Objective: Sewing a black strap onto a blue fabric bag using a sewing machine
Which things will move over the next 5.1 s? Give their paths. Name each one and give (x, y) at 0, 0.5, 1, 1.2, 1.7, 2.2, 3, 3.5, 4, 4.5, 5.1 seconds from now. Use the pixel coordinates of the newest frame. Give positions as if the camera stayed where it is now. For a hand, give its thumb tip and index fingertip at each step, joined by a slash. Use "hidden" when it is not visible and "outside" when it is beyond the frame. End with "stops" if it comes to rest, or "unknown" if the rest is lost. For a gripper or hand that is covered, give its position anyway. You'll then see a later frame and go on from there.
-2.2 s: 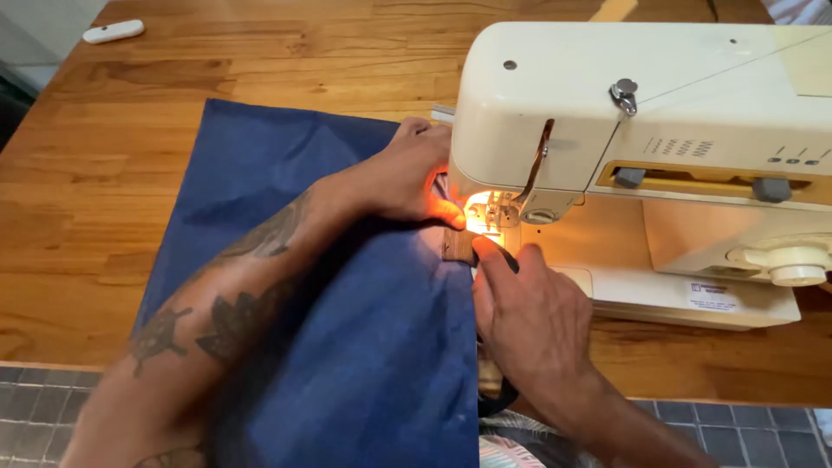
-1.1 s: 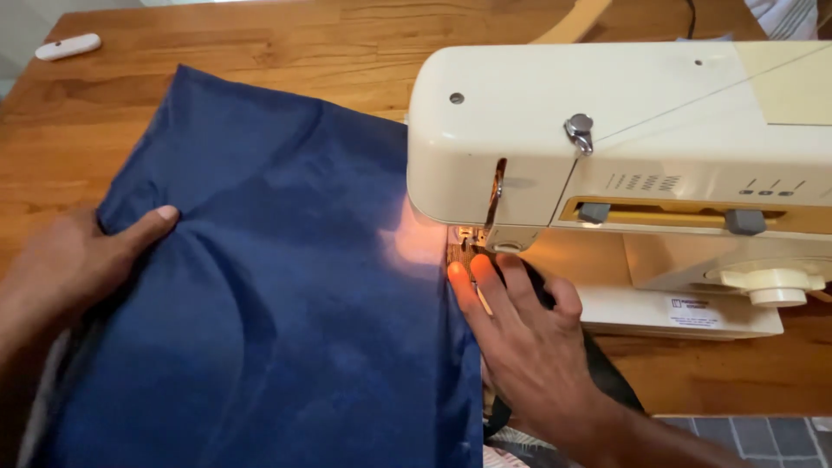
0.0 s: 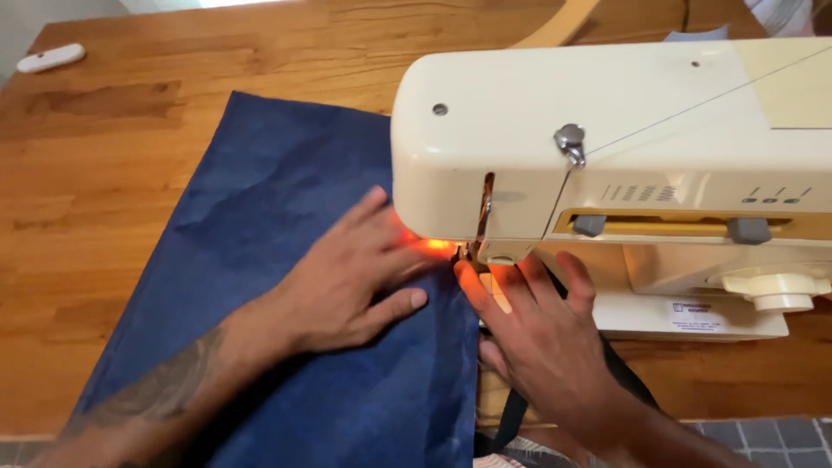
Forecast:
blue fabric bag: (293, 292) (297, 297) (296, 307) (297, 301) (303, 288) (297, 287) (298, 283) (302, 267) (301, 275) (299, 297) (298, 303)
black strap: (559, 286) (559, 273) (559, 267) (562, 266) (567, 268) (585, 315) (584, 307) (467, 262) (560, 279) (584, 300) (604, 296)
left hand: (424, 296)/(450, 253) (437, 287)/(447, 257) (451, 302)/(449, 242) (428, 338)/(449, 268) (440, 342)/(448, 278) (437, 337)/(450, 274) (437, 336)/(450, 275) (439, 334)/(452, 277) (440, 340)/(452, 273) (447, 329)/(423, 266) (438, 305)/(426, 278)
right hand: (489, 336)/(465, 267) (489, 343)/(465, 269) (487, 340)/(463, 267) (487, 341)/(465, 264) (495, 341)/(467, 266) (553, 202)/(569, 142) (525, 194)/(522, 134) (501, 293)/(480, 265) (491, 339)/(479, 278) (484, 322)/(461, 291) (494, 320)/(464, 304)

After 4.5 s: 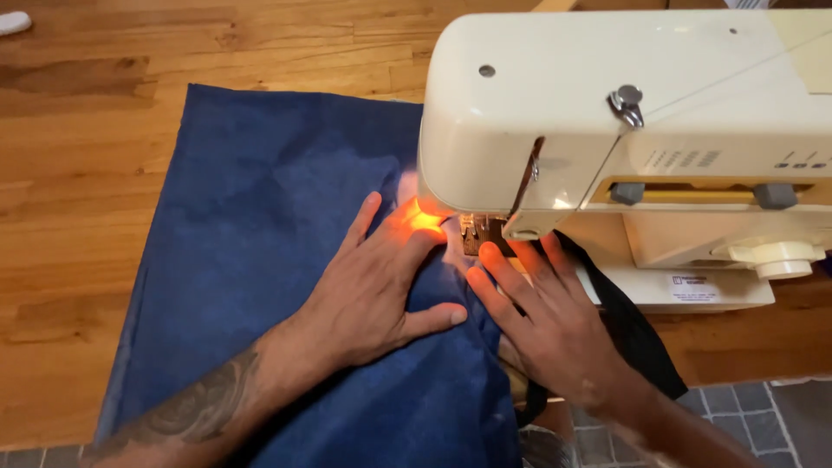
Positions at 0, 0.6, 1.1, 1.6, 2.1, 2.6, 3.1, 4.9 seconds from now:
black strap: (598, 279) (616, 275) (621, 274) (617, 266) (616, 262) (621, 254) (621, 251) (618, 246)
left hand: (465, 312)/(436, 251) (457, 288)/(438, 263) (473, 266)/(467, 172) (450, 251)/(464, 185) (454, 249)/(469, 180) (456, 237)/(469, 186) (465, 225)/(473, 176) (477, 259)/(474, 174)
right hand: (497, 305)/(474, 275) (508, 302)/(477, 288) (507, 304)/(485, 287) (493, 299)/(490, 292) (495, 300)/(488, 289) (515, 294)/(487, 280) (526, 309)/(472, 260) (788, 294)/(773, 280)

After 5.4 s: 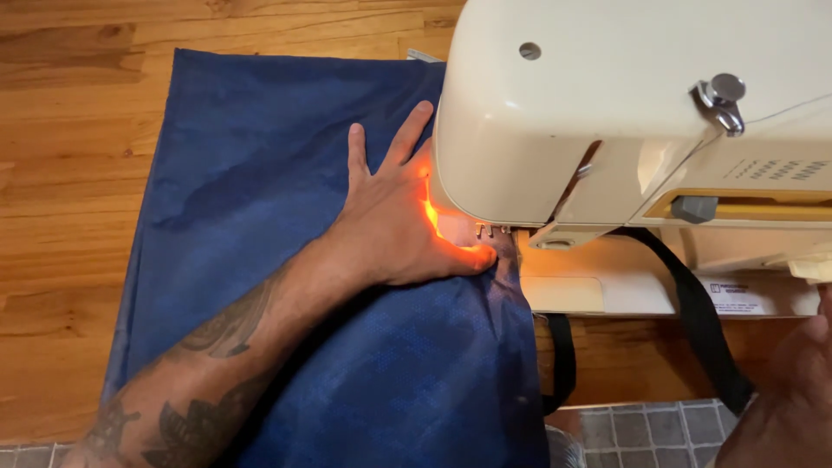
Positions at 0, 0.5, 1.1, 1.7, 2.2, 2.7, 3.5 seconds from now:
black strap: (660, 250) (654, 256) (653, 256) (647, 263) (641, 263) (649, 265) (658, 256)
left hand: (500, 254)/(495, 158) (498, 266)/(499, 193) (493, 279)/(489, 182) (490, 286)/(490, 186) (497, 271)/(483, 214) (466, 242)/(475, 213) (482, 228)/(489, 170)

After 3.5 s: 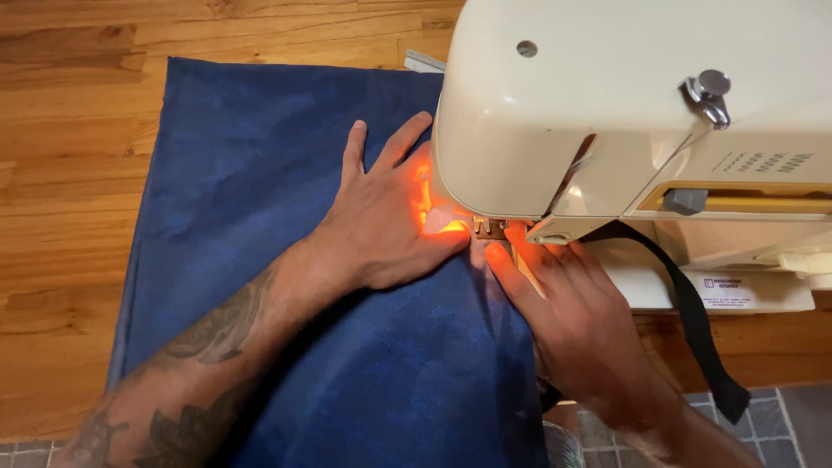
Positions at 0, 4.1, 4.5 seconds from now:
left hand: (482, 223)/(489, 166) (494, 264)/(480, 164) (493, 270)/(487, 182)

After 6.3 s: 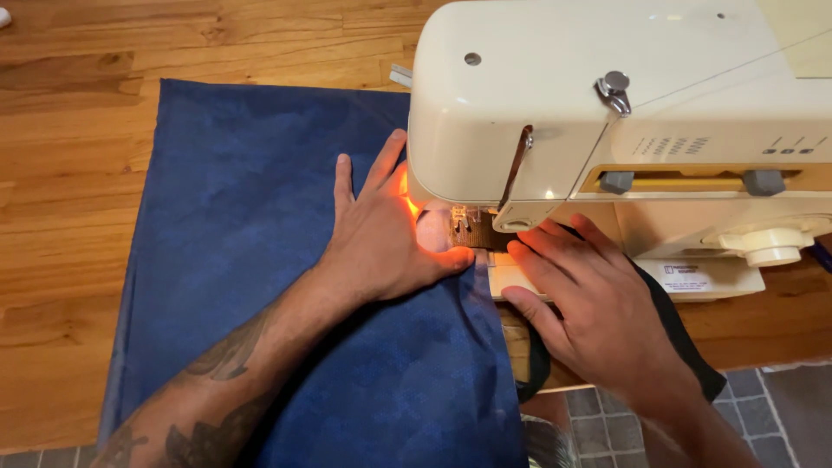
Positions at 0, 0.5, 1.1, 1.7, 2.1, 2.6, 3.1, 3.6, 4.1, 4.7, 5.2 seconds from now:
black strap: (642, 276) (639, 273) (620, 258) (621, 258) (621, 260) (629, 267) (619, 253) (617, 247) (612, 240) (621, 238) (621, 237)
gray slider knob: (616, 182) (616, 182) (616, 182) (616, 182) (635, 190) (639, 188) (646, 188) stops
left hand: (477, 262)/(460, 189) (478, 262)/(463, 185) (473, 265)/(464, 179) (474, 265)/(461, 173) (480, 266)/(463, 171) (474, 266)/(460, 174) (473, 258)/(463, 197) (459, 264)/(464, 169) (457, 262)/(458, 177) (457, 247)/(460, 164) (459, 241)/(460, 161)
right hand: (506, 290)/(515, 251) (509, 286)/(512, 252) (746, 290)/(717, 293) (572, 203)/(656, 204) (625, 185)/(652, 218) (629, 183)/(653, 214) (483, 333)/(468, 265) (494, 309)/(464, 271) (501, 293)/(466, 264) (507, 293)/(463, 250) (473, 302)/(463, 244)

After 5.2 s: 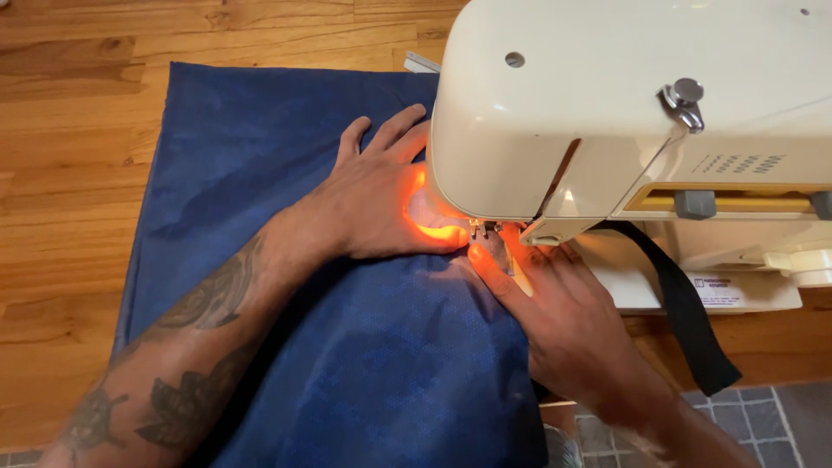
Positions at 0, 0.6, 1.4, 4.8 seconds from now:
left hand: (474, 246)/(475, 158) (472, 241)/(479, 146) (482, 233)/(481, 155) (507, 260)/(473, 189)
right hand: (486, 310)/(477, 249) (487, 310)/(477, 244) (489, 306)/(475, 243) (761, 347)/(773, 350)

